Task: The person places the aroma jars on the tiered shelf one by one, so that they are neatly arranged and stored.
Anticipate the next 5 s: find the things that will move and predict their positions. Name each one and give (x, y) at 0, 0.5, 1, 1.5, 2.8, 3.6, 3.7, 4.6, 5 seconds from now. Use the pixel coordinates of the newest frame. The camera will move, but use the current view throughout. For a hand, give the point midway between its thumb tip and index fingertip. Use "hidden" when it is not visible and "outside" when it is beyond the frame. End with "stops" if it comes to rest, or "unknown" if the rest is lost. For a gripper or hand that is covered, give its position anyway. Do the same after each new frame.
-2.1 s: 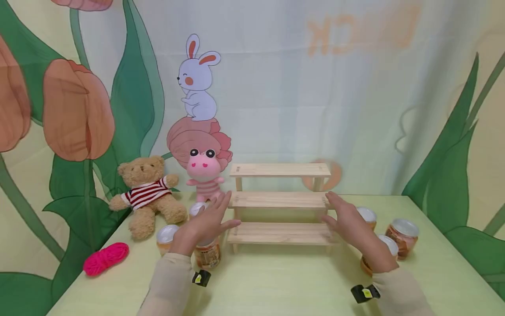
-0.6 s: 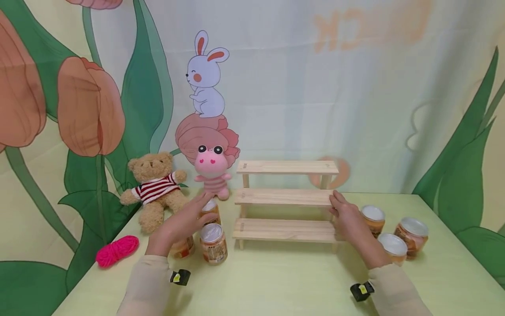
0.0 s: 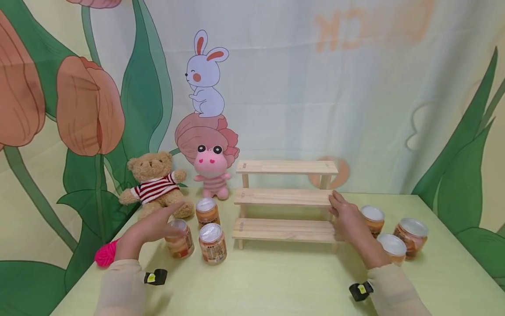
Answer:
orange aroma jar with white lid: (180, 240) (181, 238) (180, 239) (178, 235) (187, 209) (228, 174) (233, 170) (252, 156) (255, 154)
left hand: (192, 213) (188, 220) (185, 224) (182, 221) (192, 196) (232, 164) (236, 161) (256, 147) (259, 144)

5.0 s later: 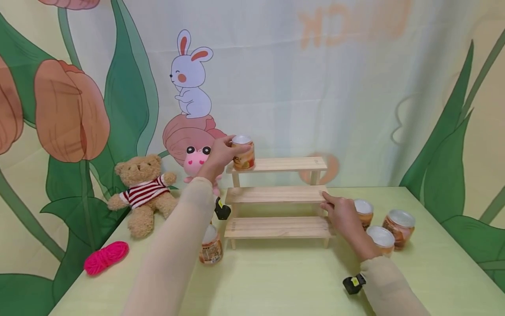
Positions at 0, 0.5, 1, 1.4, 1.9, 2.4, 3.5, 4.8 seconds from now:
orange aroma jar with white lid: (211, 246) (211, 246) (211, 246) (211, 246) (211, 246) (211, 246) (206, 241) (266, 181)
left hand: (247, 143) (251, 141) (244, 140) (223, 158) (216, 199) (217, 222) (211, 225) (267, 172)

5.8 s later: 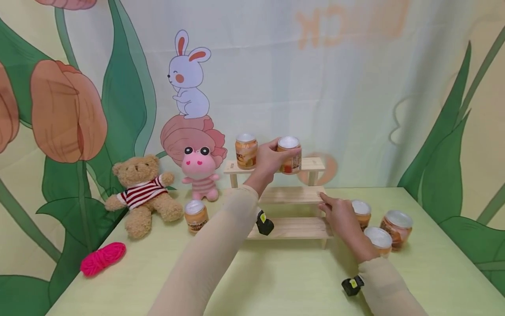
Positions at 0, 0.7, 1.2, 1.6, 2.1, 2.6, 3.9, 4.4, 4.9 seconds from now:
orange aroma jar with white lid: (196, 216) (196, 216) (196, 216) (196, 216) (196, 216) (196, 216) (195, 217) (199, 214) (204, 199)
left hand: (291, 145) (287, 141) (282, 138) (280, 138) (255, 166) (210, 180) (202, 203) (205, 199) (210, 185)

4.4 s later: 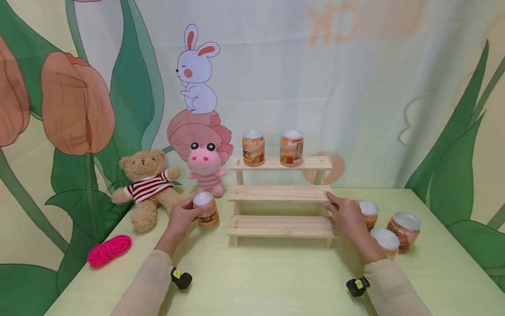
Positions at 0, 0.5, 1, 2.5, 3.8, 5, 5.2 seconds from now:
orange aroma jar with white lid: (206, 210) (211, 195) (217, 181) (258, 179) stops
left hand: (211, 195) (216, 181) (221, 170) (259, 167) (257, 166) (238, 187) (240, 190)

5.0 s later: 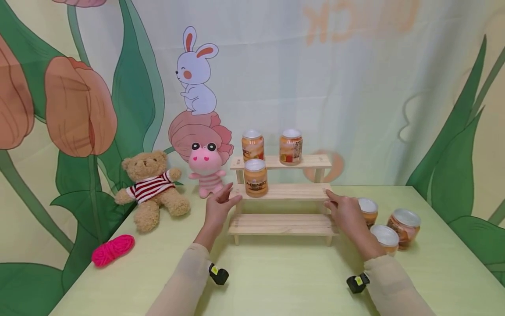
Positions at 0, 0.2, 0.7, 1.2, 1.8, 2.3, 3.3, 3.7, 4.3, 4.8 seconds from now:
orange-brown aroma jar with white lid: (404, 227) (404, 227) (404, 227) (404, 227) (404, 227) (402, 226) (403, 227) (406, 223) (411, 204) (385, 187)
right hand: (320, 192) (320, 192) (320, 192) (343, 184) (391, 203) (390, 213) (390, 216) (394, 213) (400, 195) (375, 175)

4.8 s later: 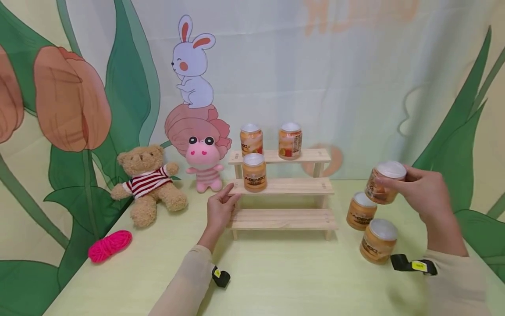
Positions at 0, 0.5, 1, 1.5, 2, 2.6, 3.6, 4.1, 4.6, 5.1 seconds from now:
orange-brown aroma jar with white lid: (386, 183) (318, 178) (299, 174) stops
orange aroma jar with white lid: (379, 241) (379, 241) (379, 241) (379, 241) (379, 241) (379, 241) (378, 242) (378, 241) (373, 225) (328, 210)
right hand: (375, 170) (310, 171) (293, 166) (289, 166) (301, 163) (349, 175) (370, 225) (369, 228) (365, 211) (324, 198)

